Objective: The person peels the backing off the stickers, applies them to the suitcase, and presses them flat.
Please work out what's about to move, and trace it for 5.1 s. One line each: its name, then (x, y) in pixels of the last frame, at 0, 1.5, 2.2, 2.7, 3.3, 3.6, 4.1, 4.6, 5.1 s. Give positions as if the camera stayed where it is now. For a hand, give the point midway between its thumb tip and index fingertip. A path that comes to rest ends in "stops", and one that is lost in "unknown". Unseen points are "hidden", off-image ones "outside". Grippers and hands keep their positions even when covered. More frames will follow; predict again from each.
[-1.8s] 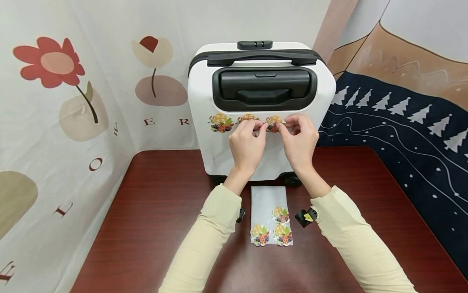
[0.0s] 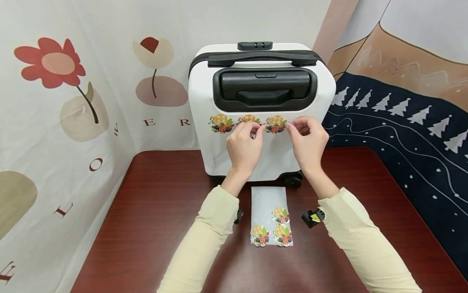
left hand: (256, 127) (254, 134) (252, 135) (259, 135) (258, 135) (259, 135) (258, 135) (260, 137) (261, 139)
right hand: (285, 121) (267, 133) (262, 136) (272, 133) (273, 128) (274, 135) (275, 124) (278, 126) (280, 122)

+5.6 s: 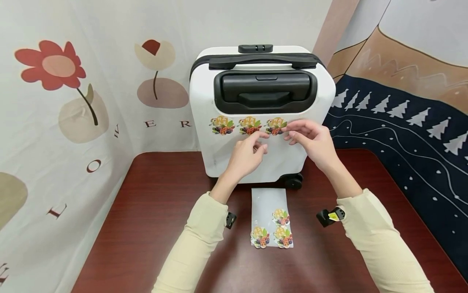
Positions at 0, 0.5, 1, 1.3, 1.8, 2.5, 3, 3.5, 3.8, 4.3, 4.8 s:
left hand: (262, 141) (260, 145) (254, 158) (251, 168) (247, 184) (243, 202) (244, 206) (245, 207) stops
right hand: (282, 129) (283, 133) (283, 145) (283, 158) (284, 178) (286, 205) (284, 212) stops

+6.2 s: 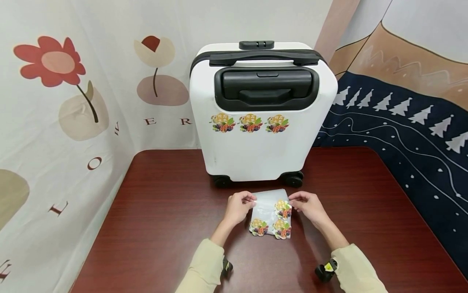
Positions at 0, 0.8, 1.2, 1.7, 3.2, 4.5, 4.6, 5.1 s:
fruit sticker: (284, 209) (284, 209) (285, 210) (284, 208) (284, 205) (264, 202) (264, 202) (258, 195)
left hand: (249, 202) (251, 202) (251, 202) (250, 203) (250, 205) (250, 200) (249, 200) (244, 193)
right hand: (284, 201) (283, 203) (283, 204) (284, 205) (285, 203) (264, 199) (264, 199) (258, 191)

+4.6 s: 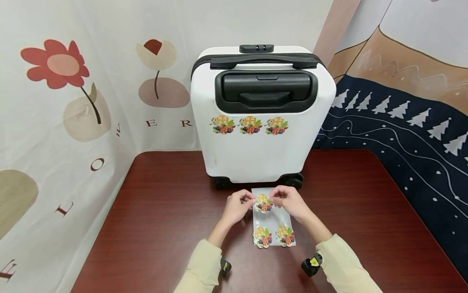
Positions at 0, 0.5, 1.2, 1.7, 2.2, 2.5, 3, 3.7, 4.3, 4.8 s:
fruit sticker: (263, 203) (258, 196) (247, 174) (238, 164) (231, 155) (228, 150) (225, 146) stops
left hand: (249, 201) (244, 194) (232, 173) (224, 162) (217, 153) (212, 149) (210, 144) stops
right hand: (263, 200) (258, 192) (247, 171) (239, 161) (233, 152) (229, 148) (225, 146) (222, 144) stops

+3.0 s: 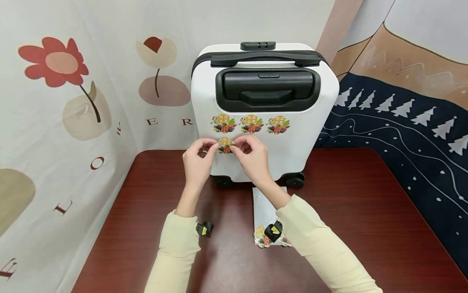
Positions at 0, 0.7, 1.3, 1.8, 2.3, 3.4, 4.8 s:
right hand: (226, 146) (223, 144) (223, 142) (223, 141) (223, 141) (235, 143) (217, 155)

